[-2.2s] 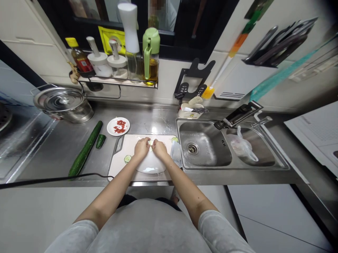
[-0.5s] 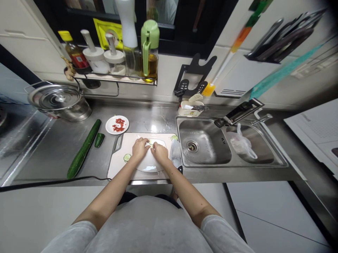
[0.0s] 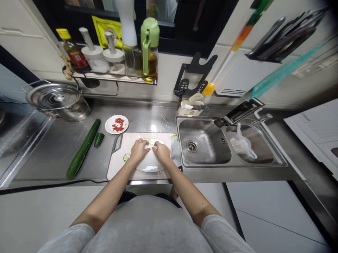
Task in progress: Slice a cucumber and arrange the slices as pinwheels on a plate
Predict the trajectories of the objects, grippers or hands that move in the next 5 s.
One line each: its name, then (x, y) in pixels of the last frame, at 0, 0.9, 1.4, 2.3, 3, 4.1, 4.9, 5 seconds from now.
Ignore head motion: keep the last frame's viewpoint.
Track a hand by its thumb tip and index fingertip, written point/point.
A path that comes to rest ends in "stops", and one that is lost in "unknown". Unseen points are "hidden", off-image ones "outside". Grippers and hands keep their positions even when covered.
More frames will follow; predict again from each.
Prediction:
thin cucumber slice: hidden hidden hidden (128, 158) (127, 157) (139, 153) (145, 154) (145, 154)
left hand: (149, 148)/(148, 145) (146, 144)/(148, 140) (149, 143)/(150, 140) (124, 154)/(122, 152) (126, 157)/(127, 154) (138, 153)/(138, 147) (139, 154)/(142, 150) (140, 155)/(141, 150)
right hand: (154, 147)/(155, 145) (154, 147)/(153, 146) (153, 147)/(153, 146) (156, 150)/(155, 149) (155, 155)/(154, 153) (138, 152)/(139, 153) (145, 152)/(144, 155) (145, 152)/(145, 155)

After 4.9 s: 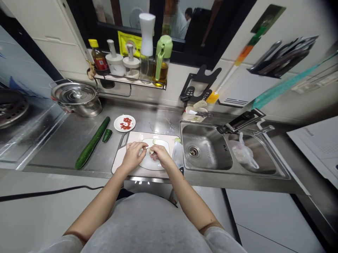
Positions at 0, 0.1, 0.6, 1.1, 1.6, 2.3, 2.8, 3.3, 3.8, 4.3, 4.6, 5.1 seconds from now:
thin cucumber slice: (151, 150) (150, 150) (152, 152) (153, 147) (156, 143) stops
left hand: (145, 150)/(147, 147) (145, 151)/(147, 146) (150, 149)/(150, 145) (152, 149)/(150, 144) (153, 145)/(153, 142) (152, 143)/(153, 142) (152, 143)/(152, 142) (153, 143)/(153, 143) (153, 143)/(153, 143) (152, 141)/(153, 142) (153, 141)/(153, 141) (147, 139)/(147, 139)
right hand: (151, 149)/(150, 151) (151, 149)/(150, 151) (153, 151)/(153, 153) (154, 151)/(155, 153) (160, 143)/(159, 143) (159, 141)/(158, 141) (158, 141)/(159, 140) (161, 143)/(163, 142) (161, 143)/(163, 142) (157, 145)/(158, 145) (156, 147)/(157, 146) (164, 144)/(164, 144)

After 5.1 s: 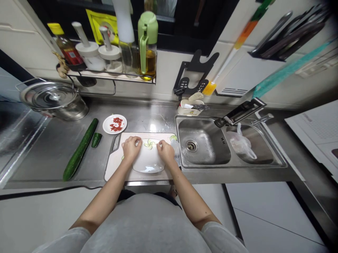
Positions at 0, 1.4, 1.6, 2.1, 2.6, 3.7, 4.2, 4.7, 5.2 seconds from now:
thin cucumber slice: hidden (126, 158) (127, 157) (126, 157) (131, 155) (144, 152) (149, 151) (159, 152) (160, 152)
left hand: (140, 141)/(140, 140) (124, 158)/(124, 155) (124, 158)/(124, 156) (126, 154)/(124, 154) (131, 153)/(131, 152) (143, 153)/(143, 146) (148, 152)/(147, 144) (159, 152)/(158, 145) (158, 152)/(161, 146)
right hand: (158, 144)/(159, 144) (166, 155)/(164, 157) (165, 156)/(164, 157) (166, 156)/(164, 157) (151, 153)/(150, 151) (147, 154)/(146, 155) (151, 153)/(151, 154) (160, 155)/(160, 157) (162, 154)/(163, 155)

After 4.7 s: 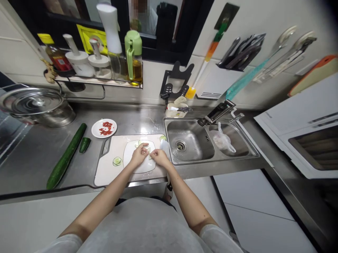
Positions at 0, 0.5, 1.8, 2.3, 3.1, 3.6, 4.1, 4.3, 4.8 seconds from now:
left hand: (149, 151)/(148, 145) (149, 151)/(152, 146) (150, 151)/(150, 150) (149, 151)/(150, 149) (150, 151)/(150, 149) (150, 152)/(149, 150) (149, 151)/(150, 147) (145, 150)/(146, 146) (117, 160)/(119, 158)

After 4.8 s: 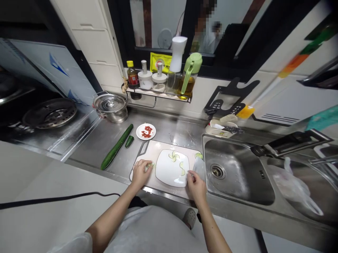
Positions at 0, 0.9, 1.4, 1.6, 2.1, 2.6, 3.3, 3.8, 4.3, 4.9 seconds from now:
thin cucumber slice: hidden (150, 164) (151, 164) (151, 164) (150, 163) (149, 161) (155, 157) (158, 159) (162, 160) (165, 162)
left hand: (151, 166)/(152, 163) (150, 164)/(148, 162) (148, 163)/(148, 162) (148, 163)/(148, 164) (147, 161)/(150, 159) (147, 159)/(149, 156) (147, 159)/(149, 157) (159, 159)/(159, 160) (160, 161)/(160, 162) (162, 162)/(163, 161)
right hand: (189, 174)/(188, 172) (189, 174)/(187, 172) (185, 171)/(183, 170) (180, 170)/(178, 167) (159, 164)/(157, 159) (152, 158)/(152, 161) (156, 154)/(158, 156) (159, 155)/(161, 159) (163, 157)/(163, 160) (166, 159)/(167, 162)

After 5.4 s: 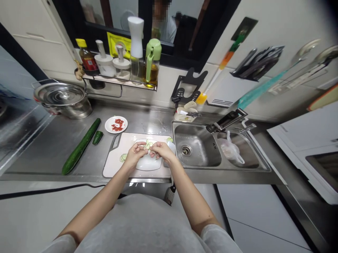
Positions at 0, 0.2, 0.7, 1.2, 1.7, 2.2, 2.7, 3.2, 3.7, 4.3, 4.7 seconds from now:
thin cucumber slice: (148, 148) (148, 148) (148, 146) (151, 146) (157, 151) stops
left hand: (149, 149)/(146, 144) (149, 149)/(146, 143) (148, 149)/(145, 140) (151, 149)/(150, 143) (153, 153)/(154, 152) (154, 153)/(154, 154) (154, 153)/(154, 152) (154, 151)/(154, 151) (154, 151)/(154, 150) (121, 147)/(121, 146) (120, 154)/(119, 153)
right hand: (149, 147)/(152, 149) (150, 148)/(152, 149) (150, 147)/(152, 149) (153, 147)/(156, 148) (160, 150)/(159, 151) (159, 151)/(158, 151) (160, 151)/(160, 150) (160, 158)/(161, 156) (159, 158)/(161, 157) (173, 154)/(173, 156) (170, 154)/(169, 156)

